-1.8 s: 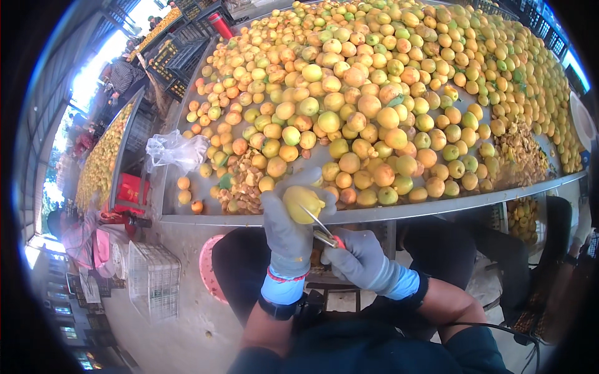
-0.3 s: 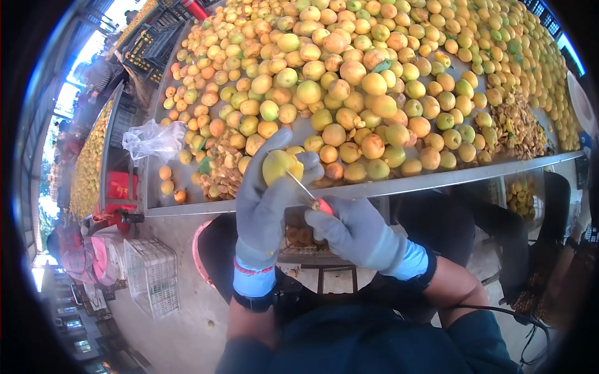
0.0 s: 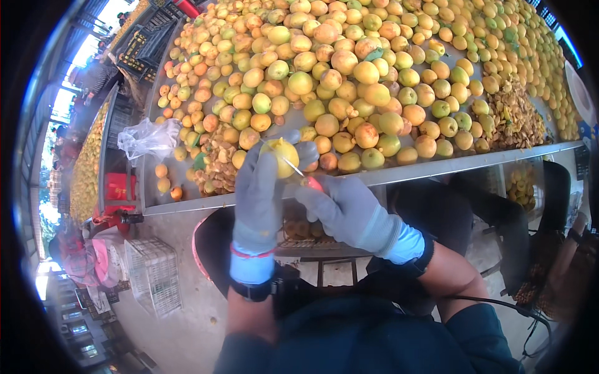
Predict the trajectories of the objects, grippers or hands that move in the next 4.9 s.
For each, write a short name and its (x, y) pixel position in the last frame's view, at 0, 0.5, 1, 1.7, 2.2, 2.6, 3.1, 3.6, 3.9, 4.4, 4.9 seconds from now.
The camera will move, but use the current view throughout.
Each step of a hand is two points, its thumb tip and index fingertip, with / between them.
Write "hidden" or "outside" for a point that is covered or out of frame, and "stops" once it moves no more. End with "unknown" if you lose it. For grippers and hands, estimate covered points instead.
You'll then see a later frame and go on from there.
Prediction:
curved knife with red handle: (307, 180) (303, 178) (309, 164) (307, 161) (319, 166) (321, 139) (326, 136) (410, 103) (402, 102) (398, 94) (382, 78)
yellow apricot: (280, 158) (275, 153) (286, 142) (288, 141) (259, 134) (316, 175) (278, 164) (302, 179) (331, 176) (337, 165) hidden
left hand: (253, 150)/(287, 131) (241, 145)/(284, 129) (256, 134)/(290, 123) (263, 128)/(306, 127) (246, 127)/(280, 121) (327, 177)/(310, 140) (263, 159)/(285, 141) (276, 151)/(315, 159) (320, 150)/(332, 146) (333, 138)/(333, 145) (323, 120)/(317, 111)
right hand: (298, 196)/(308, 208) (298, 197)/(307, 204) (304, 178)/(320, 195) (301, 176)/(318, 188) (323, 176)/(326, 203) (313, 155)/(317, 168) (314, 166)/(304, 162) (378, 103)/(351, 113) (362, 105)/(338, 111) (361, 96)/(351, 108) (370, 62)/(353, 85)

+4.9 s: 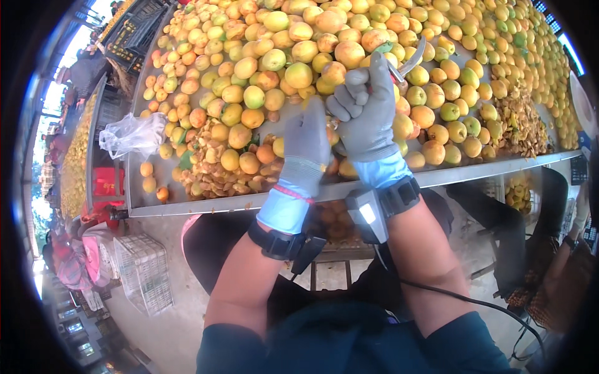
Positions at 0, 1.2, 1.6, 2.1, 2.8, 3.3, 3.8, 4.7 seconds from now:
curved knife with red handle: (397, 77) (381, 73) (384, 98) (354, 113) (318, 189) (305, 179) (323, 178) (313, 180)
yellow apricot: hidden (289, 179) (324, 178) (324, 178) hidden hidden hidden hidden
green-yellow apricot: (254, 96) (254, 96) (254, 96) (249, 104) (285, 181) (277, 185) (269, 163) (278, 159)
left hand: (325, 118)/(319, 107) (272, 147)/(306, 158) (251, 133)/(244, 124) (233, 93)/(258, 92) (274, 173)/(283, 151) (261, 162)/(278, 150) (224, 143)/(274, 127) (233, 158)/(282, 121)
right hand: (384, 57)/(364, 82) (355, 67)/(336, 92) (359, 95)/(343, 122) (340, 116)/(335, 136) (306, 215)/(320, 198) (320, 165)/(317, 231) (318, 188)/(316, 210) (300, 207)/(316, 211)

